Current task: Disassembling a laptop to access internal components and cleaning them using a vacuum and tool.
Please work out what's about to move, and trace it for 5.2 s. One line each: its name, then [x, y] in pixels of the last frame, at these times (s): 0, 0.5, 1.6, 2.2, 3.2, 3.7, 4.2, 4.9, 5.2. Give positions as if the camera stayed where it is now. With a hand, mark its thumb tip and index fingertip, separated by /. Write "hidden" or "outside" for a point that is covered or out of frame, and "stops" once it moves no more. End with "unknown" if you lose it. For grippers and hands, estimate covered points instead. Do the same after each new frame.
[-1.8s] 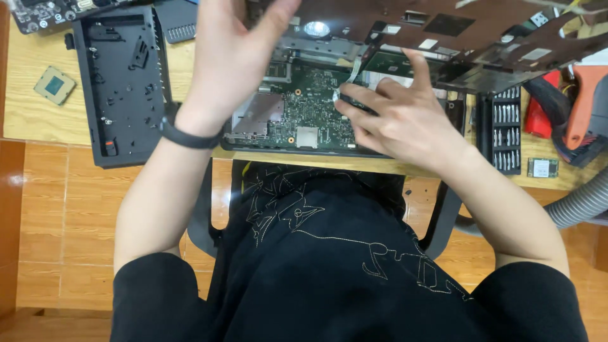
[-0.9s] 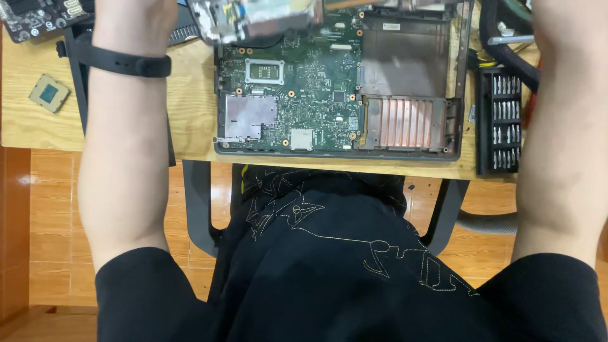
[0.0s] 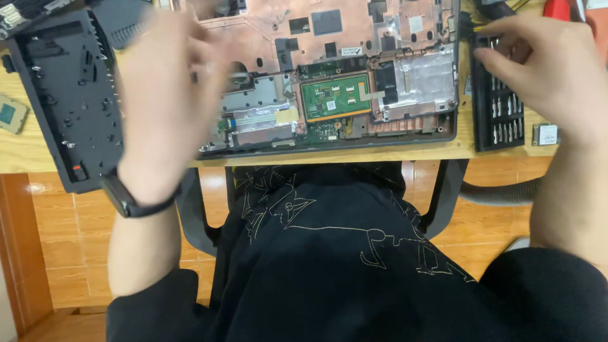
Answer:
laptop top case with copper lining and touchpad board: [318, 48] [297, 31] [301, 52] outside outside [270, 33] stops
laptop base with green motherboard: [328, 131] [328, 131] outside hidden hidden hidden hidden hidden hidden
silver precision screwdriver: hidden hidden hidden hidden hidden hidden hidden [411, 46] [390, 65]
left hand: [234, 62]/[215, 32] [253, 67]/[262, 50] [204, 90]/[172, 42] outside [163, 28]/outside [196, 83]/[163, 45] [253, 88]/[260, 56] [296, 100]/[299, 74] [304, 111]/[302, 96]
right hand: [482, 54]/[490, 32] [467, 66]/[476, 45] [455, 51]/[459, 5] outside [426, 22]/outside [579, 19]/[559, 18] outside [413, 42]/[411, 36] [382, 61]/[387, 58]

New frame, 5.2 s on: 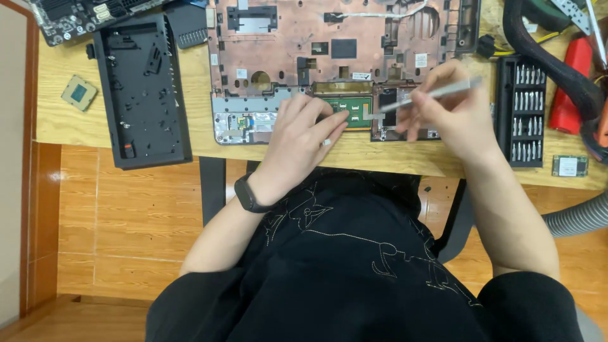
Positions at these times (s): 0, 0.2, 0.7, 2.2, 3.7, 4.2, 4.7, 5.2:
silver precision screwdriver: [427, 96] [411, 107] [399, 108] [394, 108] [391, 115] [359, 142] [359, 152] [382, 158]
left hand: [343, 129]/[344, 114] [341, 130]/[341, 98] [340, 127]/[337, 103] [339, 127]/[335, 108] [316, 95]/[312, 104] [318, 119]/[308, 111] stops
right hand: [420, 92]/[425, 90] [402, 102]/[399, 93] [373, 112]/[374, 107] [366, 108]/[362, 106] [367, 116]/[370, 115] [334, 152]/[336, 142] [333, 159]/[337, 151] [355, 163]/[360, 156]

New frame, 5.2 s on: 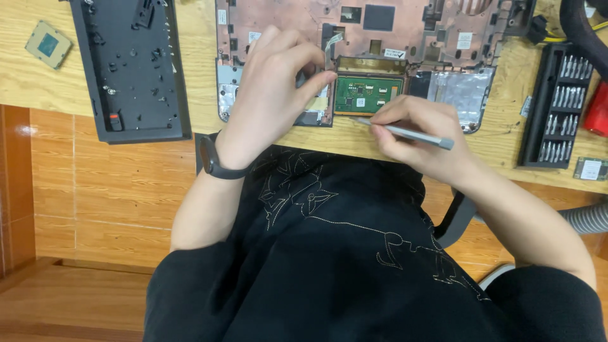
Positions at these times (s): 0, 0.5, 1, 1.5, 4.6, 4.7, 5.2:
silver precision screwdriver: [403, 132] [376, 136] [405, 127] [412, 110] outside outside [451, 223]
gray ribbed vacuum hose with nozzle: [585, 219] [585, 219] [585, 219] [585, 219] outside [581, 16] [158, 122]
left hand: [334, 77]/[320, 71] [333, 76]/[321, 70] [331, 74]/[325, 36] [341, 123]/[346, 104] outside outside outside
right hand: [371, 136]/[377, 128] [348, 134]/[355, 126] [379, 121]/[387, 111] [380, 108]/[377, 101] outside [537, 238]/outside [388, 222]/[440, 225]

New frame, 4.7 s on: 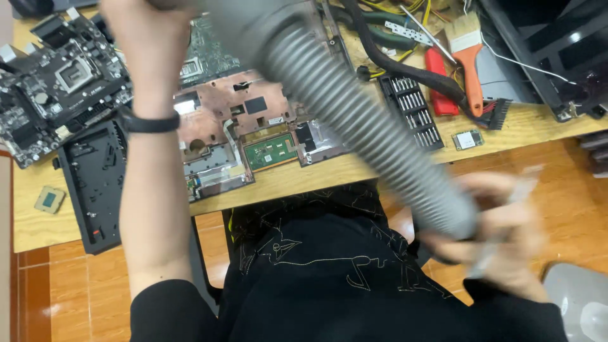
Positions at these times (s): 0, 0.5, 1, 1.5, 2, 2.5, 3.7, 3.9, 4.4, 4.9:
silver precision screwdriver: [503, 220] [369, 252] [343, 284] [349, 274] [304, 171] [303, 181] stops
gray ribbed vacuum hose with nozzle: [351, 114] [145, 240] outside outside outside outside outside outside outside outside
left hand: [173, 7]/outside [111, 54]/[115, 50] [138, 103]/[139, 100] [164, 156]/[161, 153] [167, 177]/[155, 172] [170, 186]/[157, 180] stops
right hand: [423, 241]/[475, 221] [330, 269]/[358, 255] [331, 327]/[339, 296] [345, 295]/[327, 279] [282, 185]/[279, 181] stops

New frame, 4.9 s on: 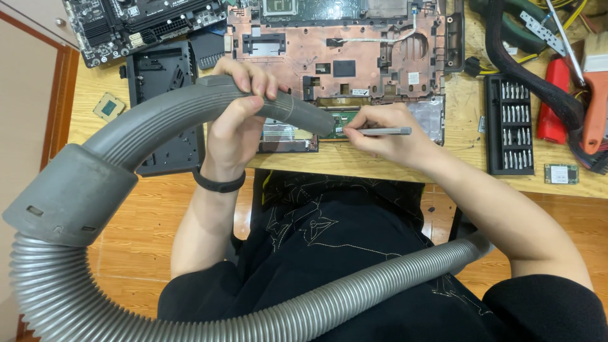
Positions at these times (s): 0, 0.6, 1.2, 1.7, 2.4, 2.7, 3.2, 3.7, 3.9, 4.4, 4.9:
gray ribbed vacuum hose with nozzle: [59, 293] [65, 298] [76, 308] [67, 305] [62, 304] stops

